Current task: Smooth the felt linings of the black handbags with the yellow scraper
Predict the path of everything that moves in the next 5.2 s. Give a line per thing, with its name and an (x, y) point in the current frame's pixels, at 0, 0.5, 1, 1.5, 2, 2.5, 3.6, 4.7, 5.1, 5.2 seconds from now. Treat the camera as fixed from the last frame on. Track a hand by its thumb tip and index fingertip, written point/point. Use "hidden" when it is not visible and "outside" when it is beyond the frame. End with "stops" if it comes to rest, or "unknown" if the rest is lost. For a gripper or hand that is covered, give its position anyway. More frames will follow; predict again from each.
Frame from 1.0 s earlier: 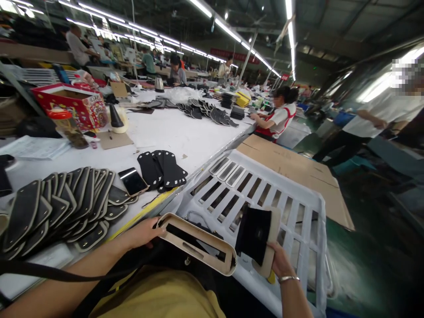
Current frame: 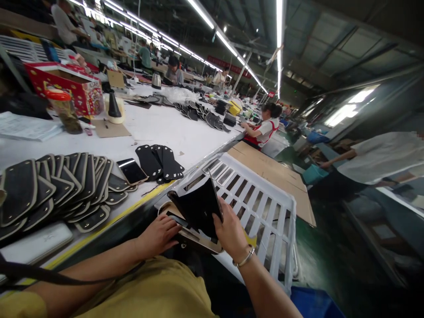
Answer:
black handbag with beige trim: (187, 240) (186, 239) (179, 239) (181, 239) (184, 236) (183, 232) (188, 237) (186, 233) stops
black lining insert with gray felt base: (201, 207) (197, 219) (185, 222) (184, 228) (186, 223) (186, 221) (190, 226) stops
left hand: (178, 240)/(182, 231) (175, 234)/(179, 234) (171, 239)/(177, 236) (172, 240)/(177, 238) (172, 236)/(177, 235) (177, 238)/(186, 226) (191, 245)/(199, 238) (199, 252)/(202, 254) stops
right hand: (218, 216)/(215, 197) (206, 224)/(195, 206) (195, 240)/(186, 220) (195, 252)/(187, 234) (195, 242)/(186, 226) (195, 241)/(186, 225) (220, 236)/(215, 230) (226, 234)/(224, 225) (226, 242)/(225, 242) (225, 240)/(224, 244)

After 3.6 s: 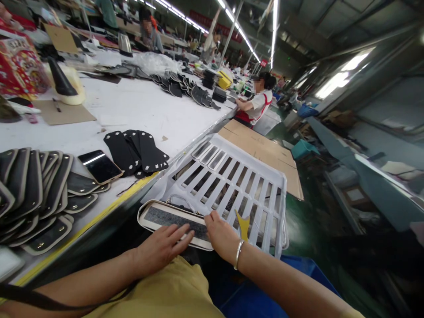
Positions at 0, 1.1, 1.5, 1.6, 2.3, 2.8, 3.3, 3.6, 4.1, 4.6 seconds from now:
left hand: (179, 245)/(188, 236) (189, 251)/(193, 252) (190, 251)/(192, 252) (189, 252)/(192, 252) (194, 245)/(197, 244) (201, 251)/(203, 250) (202, 249)/(205, 247) (199, 252)/(204, 245) (198, 251)/(202, 251) (196, 261)/(212, 241)
right hand: (211, 231)/(206, 225) (218, 228)/(216, 217) (218, 235)/(218, 235) (217, 233)/(216, 237) (219, 231)/(222, 237) (218, 230)/(221, 238) (208, 240)/(209, 259) (207, 244)/(212, 257) (206, 243)/(202, 261) (210, 253)/(210, 260)

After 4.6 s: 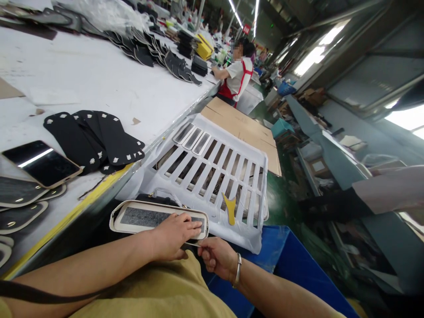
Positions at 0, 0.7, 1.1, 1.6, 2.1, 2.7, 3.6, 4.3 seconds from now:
left hand: (186, 257)/(202, 233) (190, 241)/(202, 231) (193, 242)/(203, 230) (193, 245)/(208, 226) (193, 235)/(203, 229) (182, 237)/(196, 227) (187, 232)/(193, 230) (186, 234)/(188, 234)
right hand: (200, 245)/(201, 253) (201, 224)/(213, 233) (206, 223)/(214, 235) (208, 225)/(215, 235) (206, 217)/(210, 233) (208, 228)/(212, 237) (206, 225)/(213, 238) (207, 229)/(212, 232)

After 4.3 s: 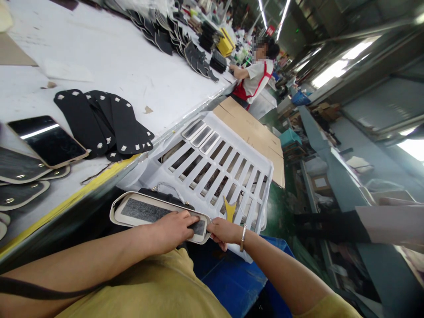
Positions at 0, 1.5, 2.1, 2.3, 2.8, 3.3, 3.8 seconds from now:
right hand: (208, 234)/(213, 238) (212, 230)/(208, 232) (211, 242)/(209, 241) (212, 246)/(208, 240) (206, 230)/(210, 243) (214, 226)/(211, 234) (204, 224)/(212, 237)

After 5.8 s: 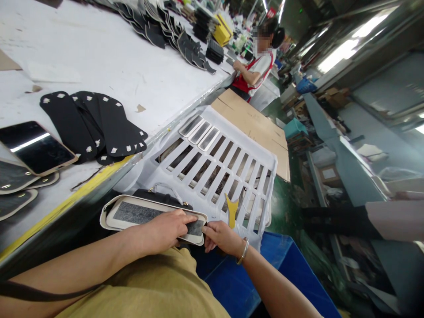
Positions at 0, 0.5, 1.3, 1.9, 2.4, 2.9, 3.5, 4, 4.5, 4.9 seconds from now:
black handbag with beige trim: (153, 228) (157, 233) (161, 232) stops
black lining insert with gray felt base: (156, 218) (162, 222) (166, 221) stops
left hand: (176, 241)/(181, 239) (183, 250)/(186, 241) (123, 200)/(119, 211) (111, 192)/(113, 211) (114, 205)/(102, 216) (117, 205)/(108, 217) (113, 203)/(105, 217) (112, 203)/(105, 213) (117, 201)/(106, 212) (119, 201)/(105, 210)

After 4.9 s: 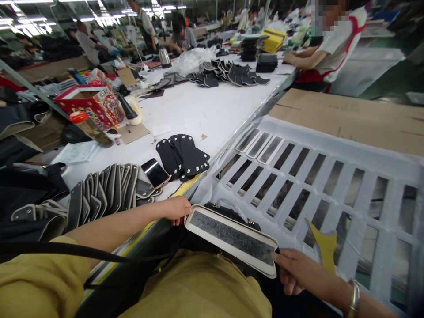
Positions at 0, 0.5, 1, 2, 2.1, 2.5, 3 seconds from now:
black handbag with beige trim: (226, 250) (225, 251) (225, 249) (224, 250) (224, 249) (226, 257) (227, 259)
left hand: (193, 212)/(185, 218) (190, 211)/(184, 220) (193, 212)/(184, 218) (194, 216)/(192, 209) (194, 217)/(193, 206) (253, 237)/(260, 242) (255, 239)/(260, 251)
right hand: (271, 251)/(279, 271) (271, 252)/(277, 270) (271, 251)/(277, 270) (270, 255)/(283, 263) (270, 257)/(283, 263) (274, 245)/(268, 243) (277, 248)/(271, 254)

